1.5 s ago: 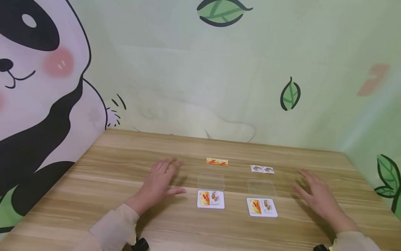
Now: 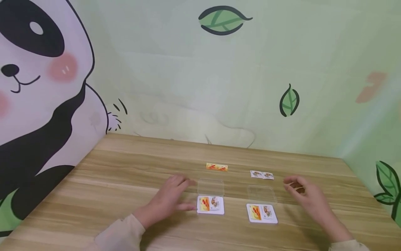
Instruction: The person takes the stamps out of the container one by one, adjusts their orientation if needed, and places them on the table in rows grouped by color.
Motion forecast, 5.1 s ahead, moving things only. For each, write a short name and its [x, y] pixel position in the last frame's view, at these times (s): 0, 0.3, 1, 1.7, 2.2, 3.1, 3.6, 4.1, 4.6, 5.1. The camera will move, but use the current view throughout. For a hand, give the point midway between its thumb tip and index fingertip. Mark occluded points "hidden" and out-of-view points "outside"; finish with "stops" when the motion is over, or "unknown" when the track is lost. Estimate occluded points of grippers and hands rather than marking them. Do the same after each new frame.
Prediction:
left hand: [195, 190] [196, 193] [198, 196] [197, 197] stops
right hand: [275, 178] [268, 179] [248, 180] [229, 189] [217, 191] [206, 193] stops

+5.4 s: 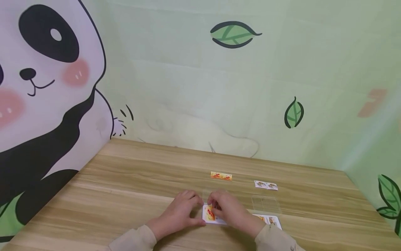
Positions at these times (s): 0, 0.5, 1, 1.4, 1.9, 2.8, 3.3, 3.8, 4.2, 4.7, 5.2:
yellow and red stamp: [211, 213] [211, 214] [211, 211] [213, 204] [217, 193] [228, 176] [234, 173] [238, 174] [238, 176] stops
right hand: [208, 202] [208, 201] [210, 199] [214, 194] [218, 185] [229, 171] [234, 169] [238, 171] [238, 173] stops

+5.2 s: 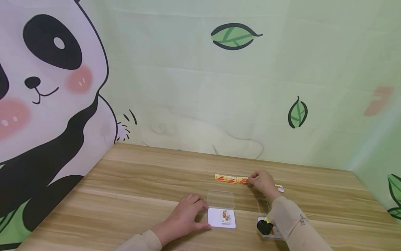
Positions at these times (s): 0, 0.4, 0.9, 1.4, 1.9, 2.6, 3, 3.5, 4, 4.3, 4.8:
right hand: [243, 177] [243, 177] [244, 175] [244, 171] [242, 173] [236, 180] [232, 185] [229, 192] [226, 197] [224, 201] [222, 206]

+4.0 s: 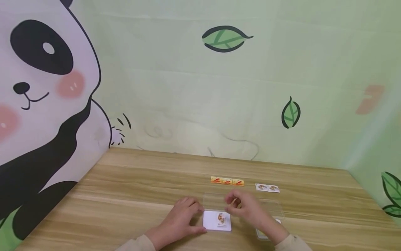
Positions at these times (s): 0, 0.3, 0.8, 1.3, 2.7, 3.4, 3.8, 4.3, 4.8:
white stamp with brown picture: [221, 220] [221, 220] [221, 220] [222, 220] [222, 220] [223, 219] [225, 219] [231, 210] [234, 204]
right hand: [221, 199] [219, 203] [218, 208] [218, 210] [220, 208] [221, 206] [223, 205] [229, 199] [233, 193]

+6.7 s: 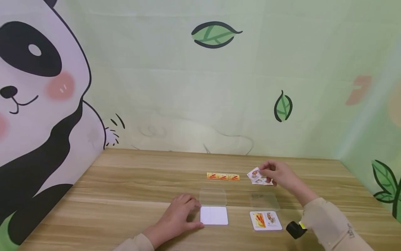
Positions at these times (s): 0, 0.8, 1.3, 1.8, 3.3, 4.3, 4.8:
white stamp with brown picture: [255, 174] [266, 174] [271, 176] [275, 177] [280, 182] stops
right hand: [253, 167] [263, 168] [269, 170] [273, 172] [277, 178] stops

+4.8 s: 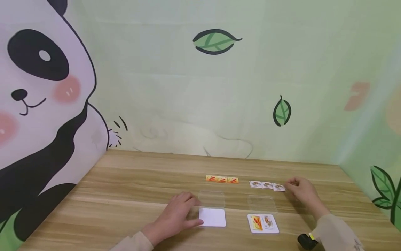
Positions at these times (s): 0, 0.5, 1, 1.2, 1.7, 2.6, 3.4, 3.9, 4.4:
left hand: [200, 206] [209, 207] [221, 210] [226, 211] [236, 213] [245, 216] stops
right hand: [278, 180] [276, 179] [269, 181] [267, 183] [262, 188] [252, 203] [248, 211] stops

